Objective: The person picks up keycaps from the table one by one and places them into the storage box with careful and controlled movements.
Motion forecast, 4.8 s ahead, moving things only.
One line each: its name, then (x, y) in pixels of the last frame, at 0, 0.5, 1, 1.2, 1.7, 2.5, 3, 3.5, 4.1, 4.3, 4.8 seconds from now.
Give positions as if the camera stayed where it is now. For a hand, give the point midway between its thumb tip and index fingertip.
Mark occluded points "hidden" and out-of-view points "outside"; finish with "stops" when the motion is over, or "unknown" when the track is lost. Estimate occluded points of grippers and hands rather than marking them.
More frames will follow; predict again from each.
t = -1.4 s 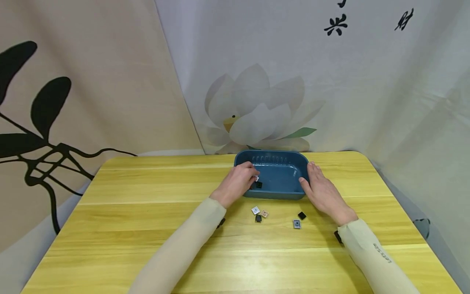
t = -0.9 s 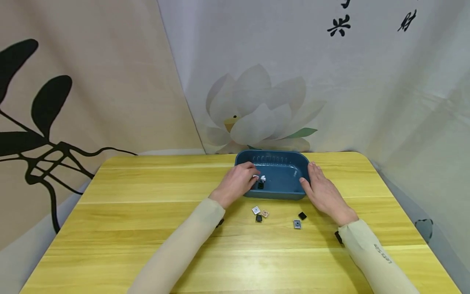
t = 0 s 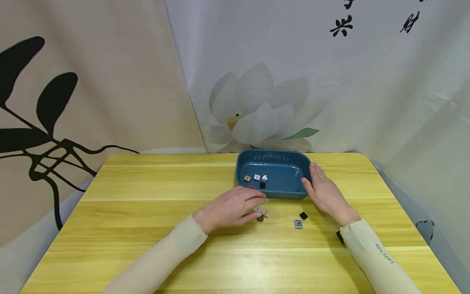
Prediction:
left hand: (260, 208) (262, 218) (258, 218) (256, 218) (249, 218) (244, 216) (247, 209) (254, 199) (260, 184) (261, 179) (259, 173)

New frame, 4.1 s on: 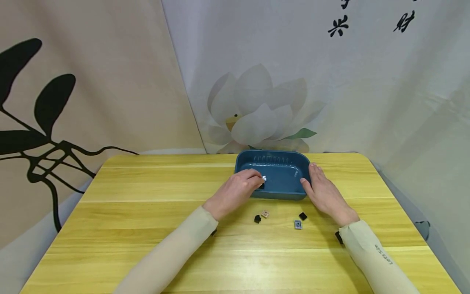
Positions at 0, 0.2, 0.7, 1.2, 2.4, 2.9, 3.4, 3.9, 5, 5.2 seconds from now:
left hand: (259, 185) (260, 180) (258, 174) (256, 170) (245, 165) (241, 171) (240, 173) unknown

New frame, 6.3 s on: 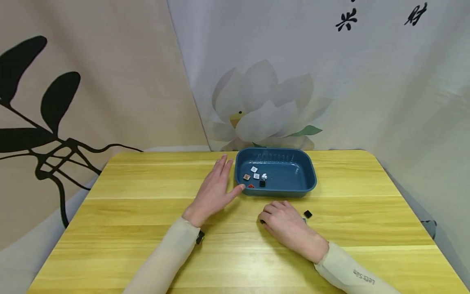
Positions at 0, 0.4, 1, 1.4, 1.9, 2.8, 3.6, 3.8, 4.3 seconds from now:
black keycap: (262, 220) (267, 219) (273, 208) (277, 192) (280, 180) (271, 176) (269, 180) stops
left hand: (234, 172) (244, 169) stops
right hand: (258, 221) (261, 219) (266, 209) (271, 194) (272, 181) (265, 177) (265, 178) (265, 178) (278, 173)

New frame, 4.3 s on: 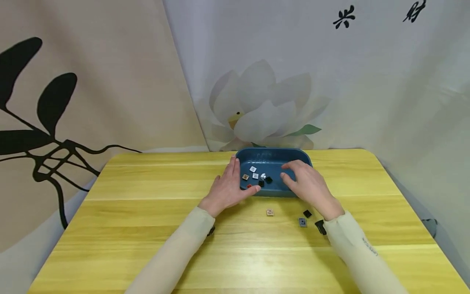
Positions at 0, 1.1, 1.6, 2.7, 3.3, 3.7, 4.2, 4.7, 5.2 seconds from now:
gray-blue keycap: (303, 222) (303, 222) (303, 222) (298, 222) (297, 207) (291, 192) (289, 174) (283, 171) (278, 176)
right hand: (276, 172) (282, 215) (287, 222) (293, 223) (289, 209) (285, 195) (281, 176) (275, 173) (270, 176)

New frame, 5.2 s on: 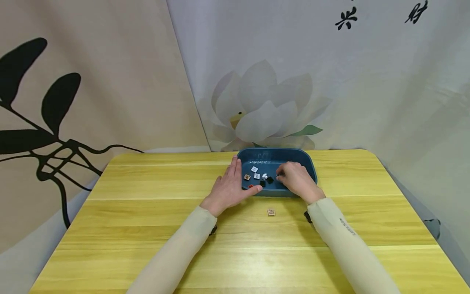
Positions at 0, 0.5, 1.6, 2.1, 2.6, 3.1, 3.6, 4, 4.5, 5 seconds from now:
black keycap: (311, 217) (311, 217) (311, 217) (311, 217) (311, 218) (311, 218) (311, 219) (311, 219) (311, 219) (307, 206)
right hand: (272, 176) (271, 177) (287, 180) (286, 204) (288, 221) (295, 220) (301, 220) (302, 220) (302, 220) (298, 208)

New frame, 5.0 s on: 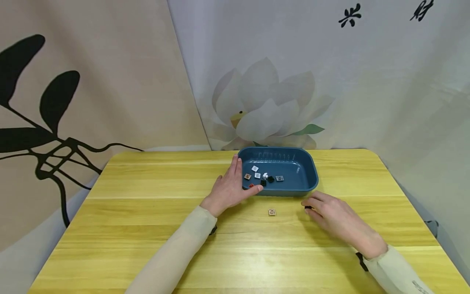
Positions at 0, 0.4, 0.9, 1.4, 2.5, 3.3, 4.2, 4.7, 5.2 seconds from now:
black keycap: (308, 207) (302, 191) (294, 176) (291, 171) (291, 180) stops
right hand: (299, 208) (293, 193) (284, 179) (282, 172) (285, 170) (278, 190) (266, 221) (265, 219) (270, 223)

